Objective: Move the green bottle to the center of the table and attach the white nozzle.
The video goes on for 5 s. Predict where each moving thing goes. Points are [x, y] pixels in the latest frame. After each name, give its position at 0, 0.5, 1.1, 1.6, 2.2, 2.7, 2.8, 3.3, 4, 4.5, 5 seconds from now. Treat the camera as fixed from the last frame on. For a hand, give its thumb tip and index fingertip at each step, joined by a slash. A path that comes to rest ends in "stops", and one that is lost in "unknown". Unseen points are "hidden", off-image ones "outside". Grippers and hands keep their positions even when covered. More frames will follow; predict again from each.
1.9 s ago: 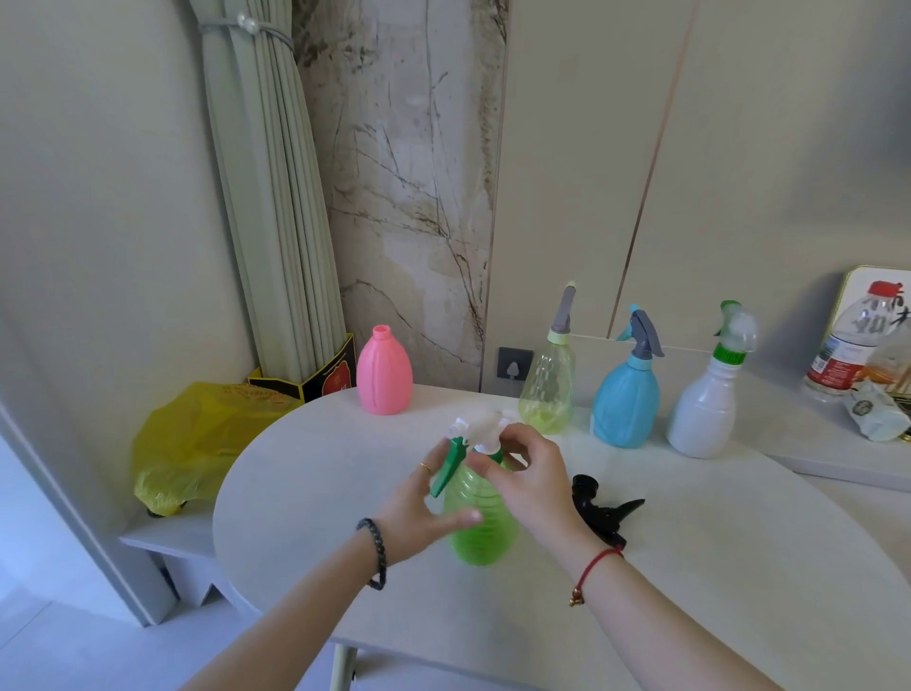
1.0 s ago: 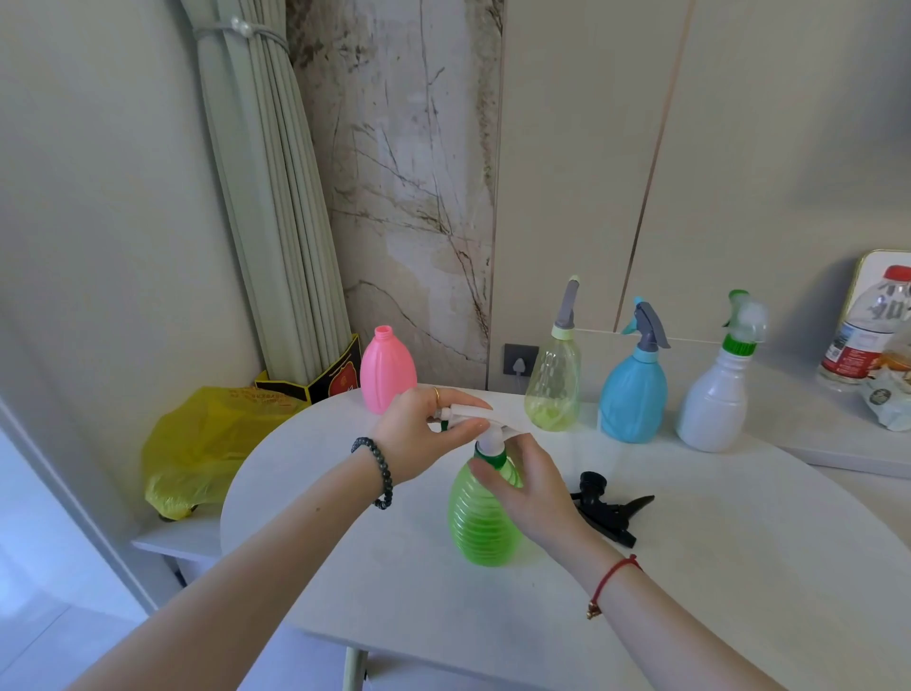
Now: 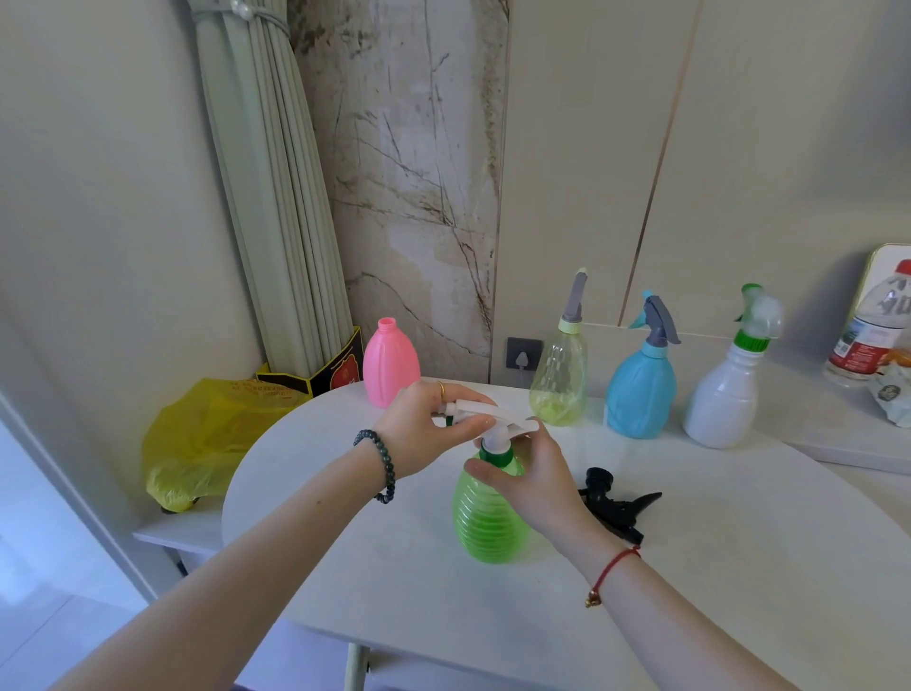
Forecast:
green ribbed bottle: [491, 511] [491, 509] [494, 512] [493, 512] [496, 512] [494, 514] [493, 515] [481, 500] [490, 378] stops
white spray nozzle with green trigger: [487, 420] [487, 420] [489, 421] [489, 421] [489, 424] [487, 425] [486, 426] [475, 404] [490, 311] stops
left hand: [494, 414]/[506, 409] [492, 414]/[504, 407] [494, 416]/[504, 408] [491, 415]/[503, 408] [499, 449]/[474, 377] [506, 546]/[483, 469] [507, 543]/[484, 468] [455, 508]/[456, 445] [488, 374]/[478, 349] [426, 364]/[404, 324] [415, 380]/[376, 342]
right hand: [465, 463]/[491, 432] [479, 455]/[480, 429] [477, 463]/[496, 423] [480, 456]/[473, 434] [483, 464]/[484, 432] [478, 465]/[485, 439] [478, 464]/[487, 440] [485, 541]/[498, 451] [471, 399]/[498, 366] [569, 422]/[536, 412] [611, 487]/[575, 488]

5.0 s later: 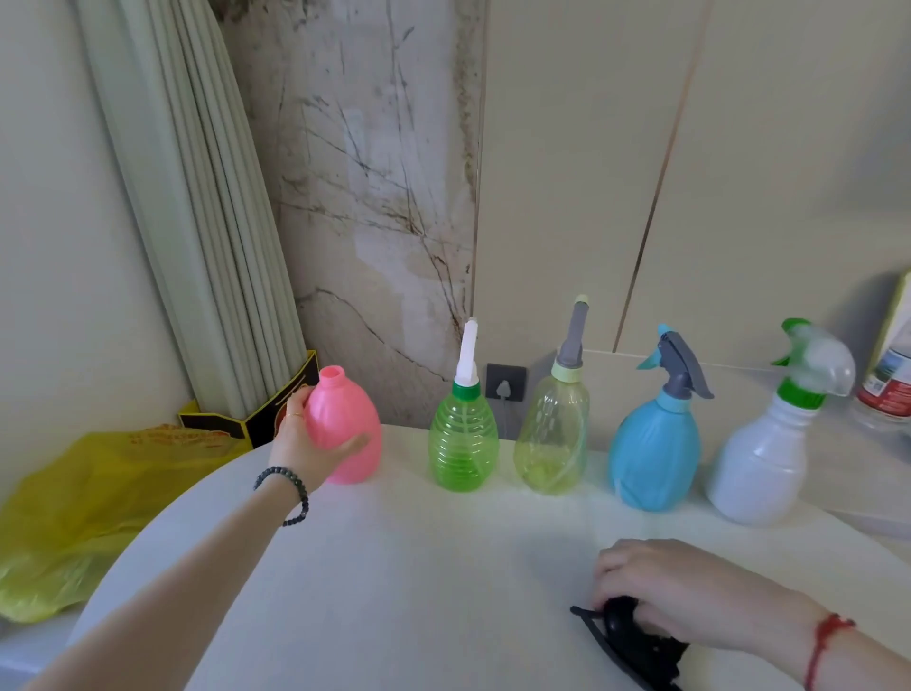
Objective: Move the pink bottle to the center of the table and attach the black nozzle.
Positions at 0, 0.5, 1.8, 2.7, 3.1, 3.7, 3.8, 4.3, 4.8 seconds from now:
pink bottle: [343, 426] [437, 619] [480, 674] [480, 673] [481, 676] [484, 669] [483, 665] [484, 669] [485, 674]
black spray nozzle: [641, 641] [727, 307] [463, 590] [455, 555] [450, 555] [523, 600] [515, 590] [471, 548] [491, 561]
left hand: [366, 438]/[316, 387] [459, 688]/[423, 539] outside/[462, 578] outside/[465, 574] outside/[464, 579] outside/[463, 573] outside/[463, 565] outside/[464, 565] outside/[466, 577]
right hand: [630, 604]/[580, 602] [647, 321]/[618, 313] [454, 601]/[465, 585] [474, 592]/[480, 565] [474, 591]/[511, 569] [445, 563]/[498, 532] [461, 503]/[486, 530] [510, 513]/[450, 496] [453, 501]/[449, 454]

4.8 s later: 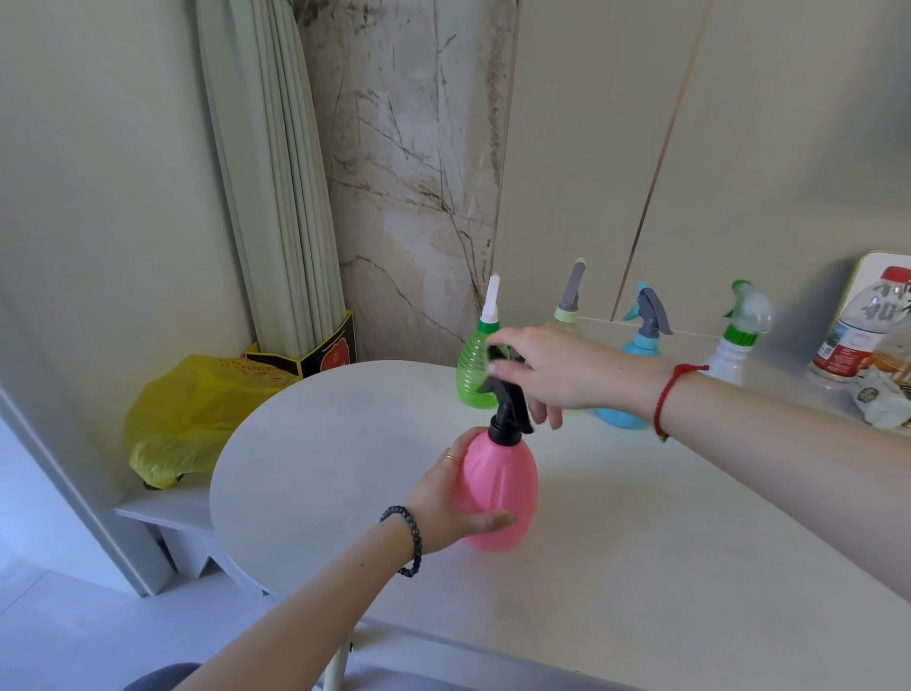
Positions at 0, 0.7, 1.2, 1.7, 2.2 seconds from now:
pink bottle: [498, 493] [499, 491] [500, 493] [489, 487] [404, 349]
black spray nozzle: [508, 399] [505, 403] [515, 397] [507, 394] [410, 275]
left hand: [516, 510]/[490, 424] [516, 510]/[488, 423] [519, 512]/[487, 423] [469, 478]/[465, 434] [391, 346]/[380, 319]
right hand: [487, 364]/[482, 345] [508, 403]/[527, 392] [505, 397]/[504, 352] [474, 541]/[515, 465] [376, 359]/[421, 328]

